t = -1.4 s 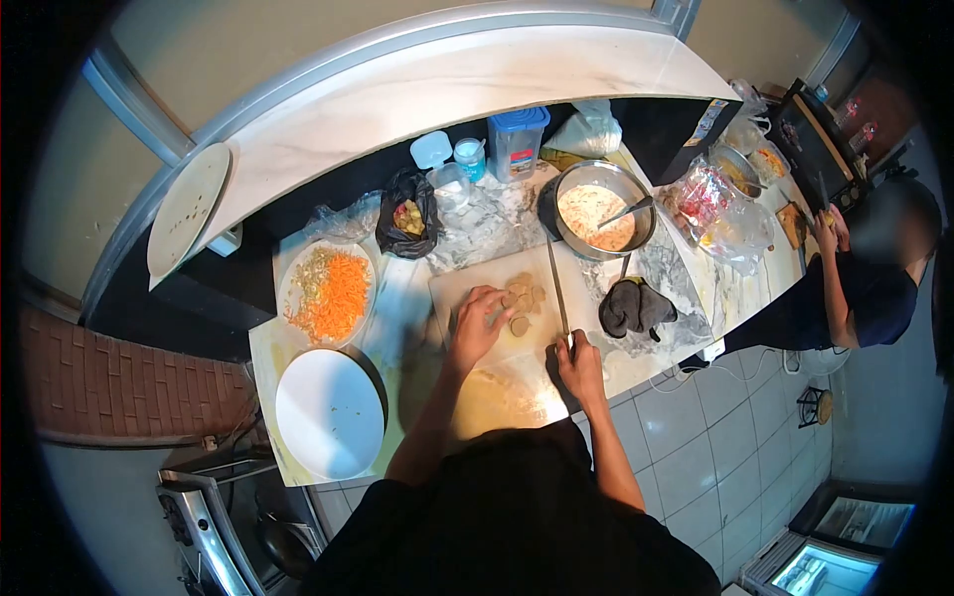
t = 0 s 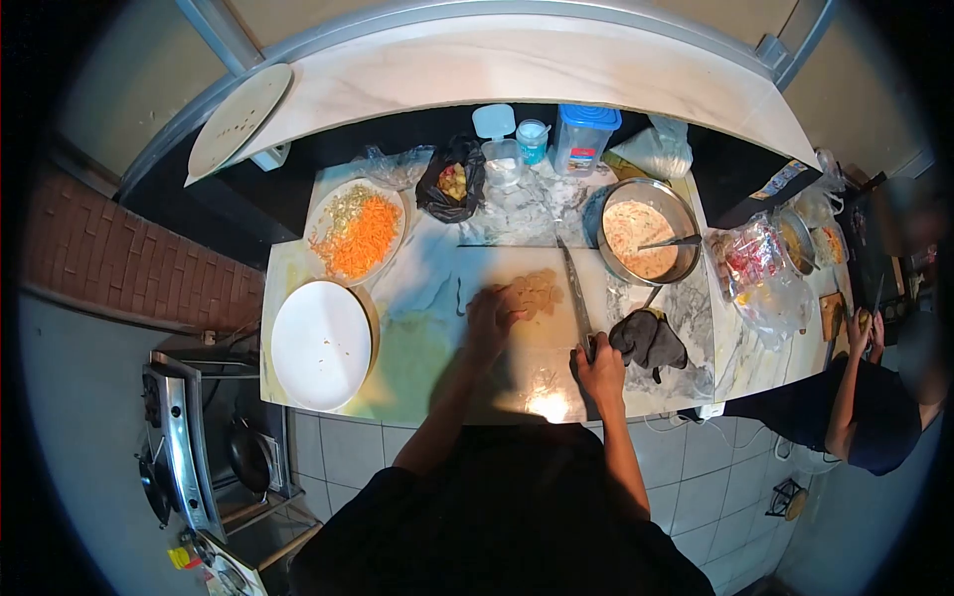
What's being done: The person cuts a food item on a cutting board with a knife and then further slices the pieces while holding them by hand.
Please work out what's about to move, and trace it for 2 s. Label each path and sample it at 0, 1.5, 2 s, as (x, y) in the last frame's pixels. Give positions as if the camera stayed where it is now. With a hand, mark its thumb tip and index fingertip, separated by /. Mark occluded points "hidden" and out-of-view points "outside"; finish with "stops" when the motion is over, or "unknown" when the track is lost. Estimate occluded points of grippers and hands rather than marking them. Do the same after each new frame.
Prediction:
right hand: (580, 345)/(594, 339) (576, 319)/(592, 322) (666, 263)/(673, 268)

